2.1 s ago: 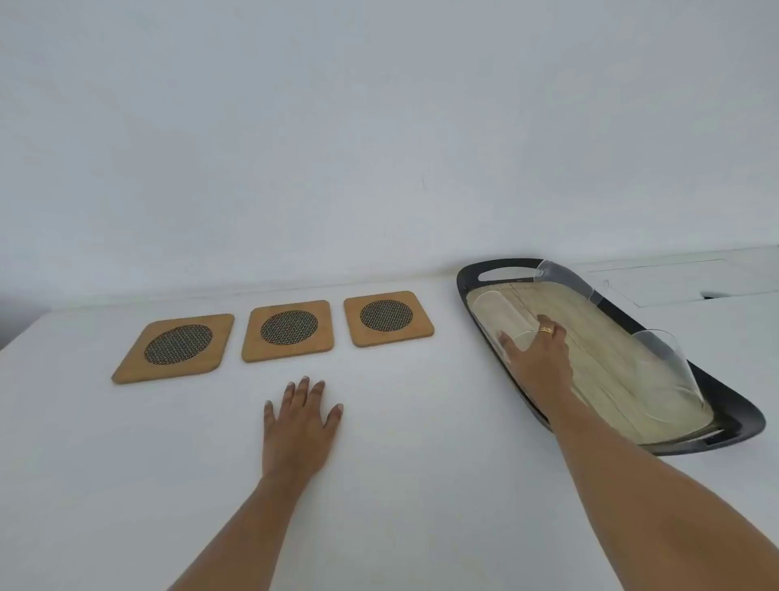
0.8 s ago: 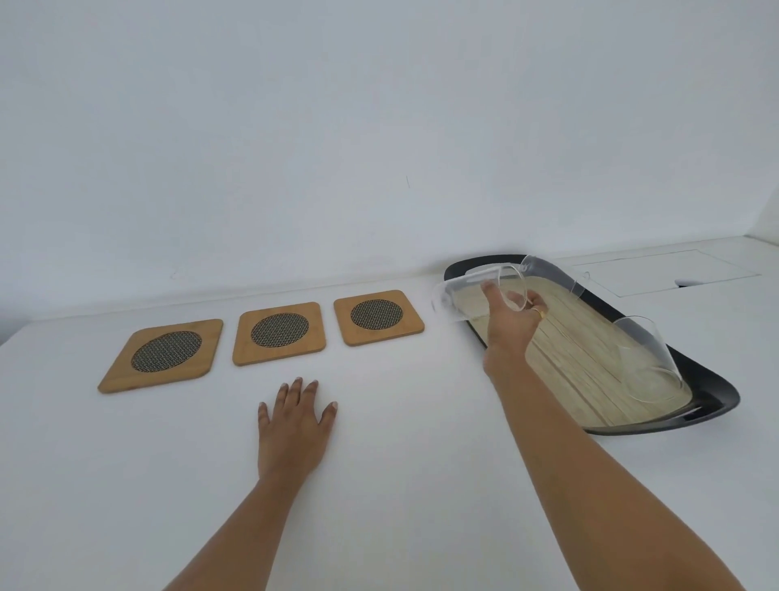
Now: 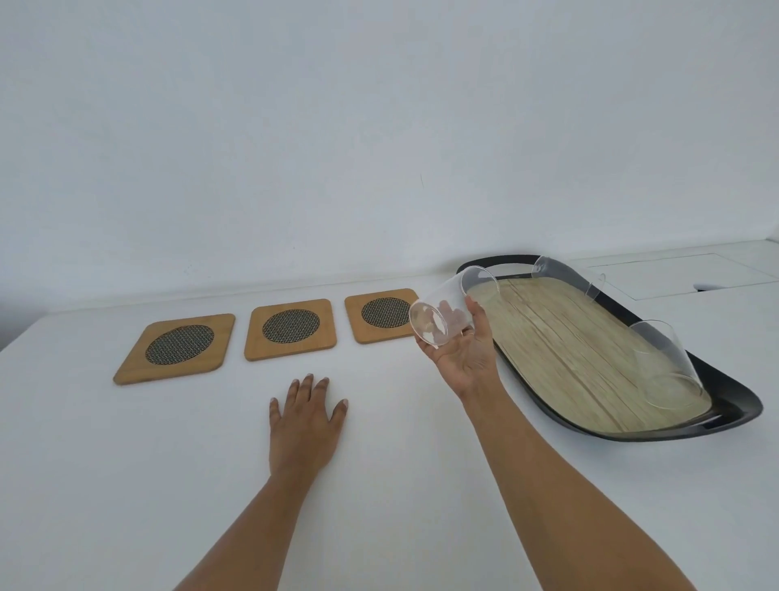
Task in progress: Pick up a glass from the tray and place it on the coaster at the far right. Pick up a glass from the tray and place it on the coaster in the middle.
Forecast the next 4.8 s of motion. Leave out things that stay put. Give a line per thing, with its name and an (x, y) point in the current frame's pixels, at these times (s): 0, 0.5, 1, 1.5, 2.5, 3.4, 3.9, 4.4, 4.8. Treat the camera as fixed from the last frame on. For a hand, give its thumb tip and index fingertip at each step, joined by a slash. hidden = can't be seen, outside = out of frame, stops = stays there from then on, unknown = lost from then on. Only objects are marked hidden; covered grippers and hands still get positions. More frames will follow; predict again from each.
clear drinking glass: (453, 307) (412, 313) (402, 284) (391, 282) stops
left hand: (340, 396)/(323, 371) (340, 396)/(322, 371) (341, 396)/(322, 372) (341, 396)/(322, 371) (341, 397)/(321, 373) (342, 397)/(322, 372) (377, 410)/(358, 382) (387, 415)/(371, 385) (387, 414)/(369, 385)
right hand: (458, 295)/(443, 301) (393, 315)/(414, 309) (391, 278)/(417, 253) (380, 273)/(389, 250) (388, 281)/(385, 252) (363, 380)/(366, 360) (411, 402)/(416, 377) (576, 364)/(591, 329) (626, 384)/(630, 347)

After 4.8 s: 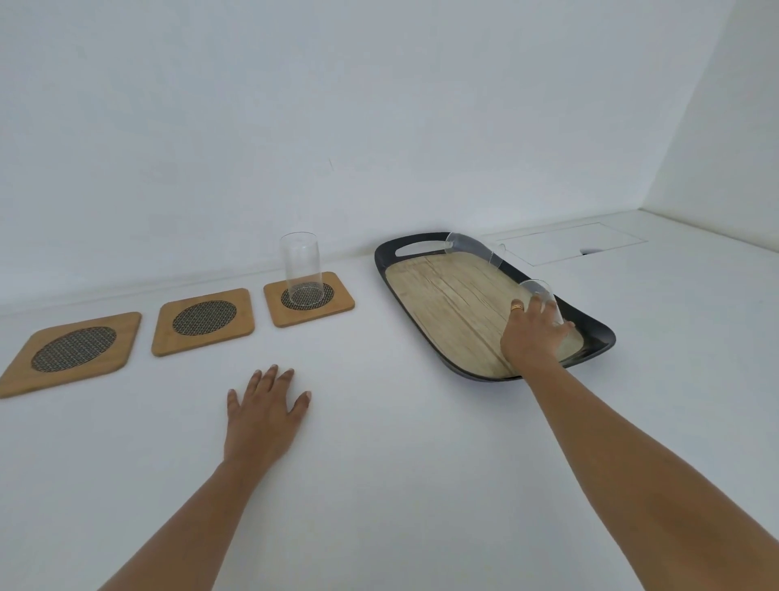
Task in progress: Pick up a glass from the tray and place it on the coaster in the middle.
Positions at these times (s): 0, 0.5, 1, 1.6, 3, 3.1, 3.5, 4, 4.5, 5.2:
clear drinking glass: (542, 311) (500, 311) (491, 322) (489, 323) (363, 290) (347, 289) (304, 316) (257, 314) (213, 274) (191, 288)
left hand: (304, 388)/(287, 364) (303, 389)/(288, 364) (303, 389)/(288, 364) (303, 389)/(288, 365) (303, 388)/(288, 363) (301, 387)/(283, 363) (292, 384)/(268, 362) (201, 384)/(176, 367) (183, 387)/(159, 371) (182, 386)/(157, 370)
right hand: (515, 335)/(518, 303) (482, 325)/(500, 289) (477, 336)/(496, 294) (460, 331)/(486, 289) (375, 279)/(371, 308) (359, 282)/(352, 315) (285, 338)/(296, 317) (224, 295)/(247, 302) (187, 273)/(213, 229) (168, 281)/(191, 244)

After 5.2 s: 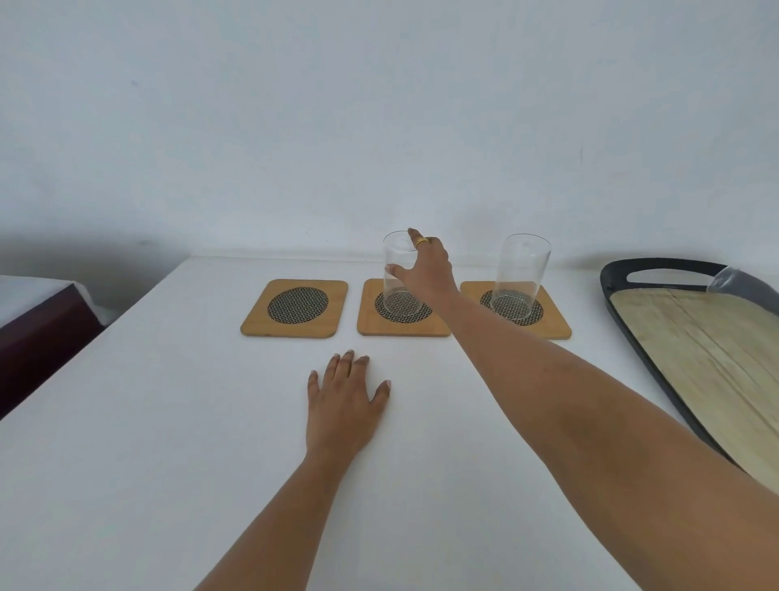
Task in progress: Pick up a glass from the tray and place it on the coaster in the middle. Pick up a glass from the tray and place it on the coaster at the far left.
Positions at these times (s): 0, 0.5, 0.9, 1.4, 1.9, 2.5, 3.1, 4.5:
clear drinking glass: (751, 292) (751, 292) (751, 292) (751, 292) (751, 292) (751, 292) (755, 295) (689, 334)
left hand: (383, 377)/(361, 351) (383, 377)/(363, 351) (382, 377)/(362, 353) (408, 387)/(393, 362) (545, 382)/(525, 351) (548, 376)/(526, 344) (548, 378)/(527, 345) (537, 397)/(520, 365)
right hand: (388, 264)/(413, 229) (383, 268)/(416, 224) (422, 312)/(436, 281) (470, 369)/(477, 348) (634, 327)/(645, 315) (744, 324)/outside (757, 312)/outside (716, 381)/(752, 330)

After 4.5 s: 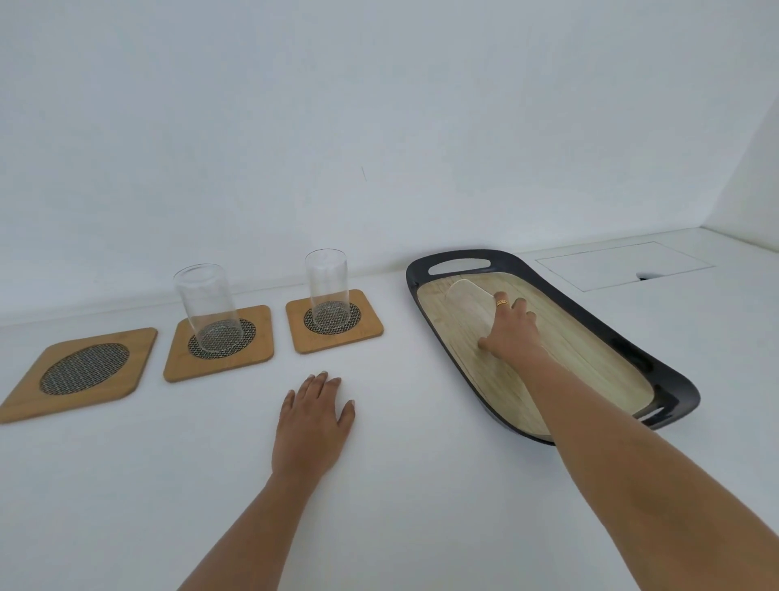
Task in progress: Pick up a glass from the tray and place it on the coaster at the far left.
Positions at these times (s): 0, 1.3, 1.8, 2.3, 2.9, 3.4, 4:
clear drinking glass: (476, 308) (430, 319) (356, 325) (224, 354) (102, 335) (73, 333) (65, 334)
left hand: (348, 396)/(335, 369) (280, 440)/(267, 408) (204, 453)/(189, 425) (118, 467)/(96, 443) (51, 470)/(19, 451) stops
right hand: (484, 342)/(499, 297) (456, 281)/(416, 299) (360, 303)/(331, 321) (204, 372)/(238, 353) (61, 329)/(105, 276) (29, 327)/(50, 286) (13, 327)/(35, 286)

